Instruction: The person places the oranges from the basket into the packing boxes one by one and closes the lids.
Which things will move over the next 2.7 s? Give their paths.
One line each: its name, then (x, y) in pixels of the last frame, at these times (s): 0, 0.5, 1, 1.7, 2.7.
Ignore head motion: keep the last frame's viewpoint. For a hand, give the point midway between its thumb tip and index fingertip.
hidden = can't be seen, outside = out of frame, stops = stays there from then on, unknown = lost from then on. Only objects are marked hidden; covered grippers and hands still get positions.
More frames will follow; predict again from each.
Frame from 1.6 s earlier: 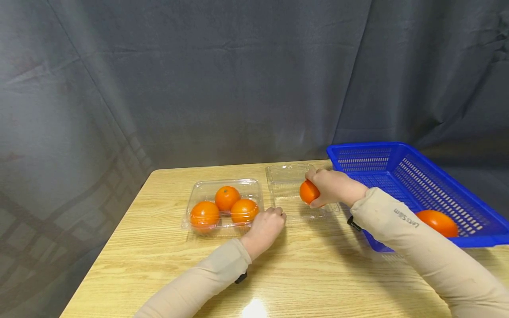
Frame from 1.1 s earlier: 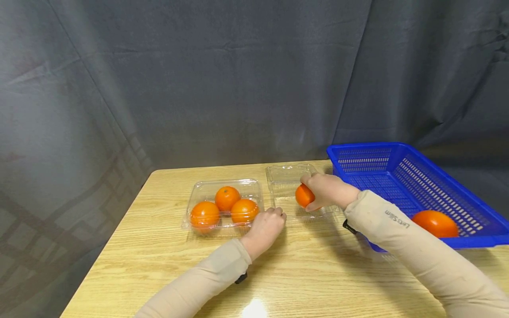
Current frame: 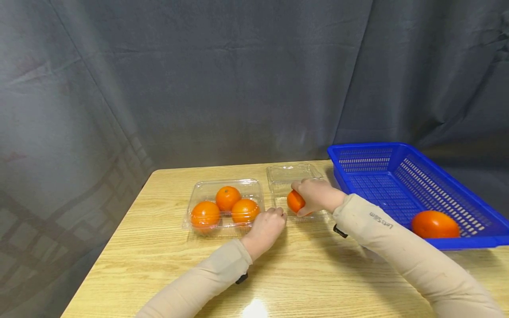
orange: (301, 201) (297, 201) (293, 200) (290, 202) hidden
right hand: (301, 207) (298, 207) (295, 206) (291, 206) unknown

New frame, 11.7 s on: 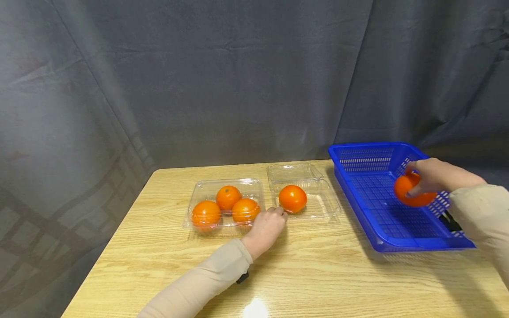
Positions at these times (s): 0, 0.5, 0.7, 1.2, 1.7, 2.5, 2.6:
orange: (415, 190) (413, 187) (412, 186) (406, 182) (403, 180) (396, 176) hidden
right hand: (413, 187) (411, 185) (410, 183) (405, 181) (403, 179) (395, 176) unknown

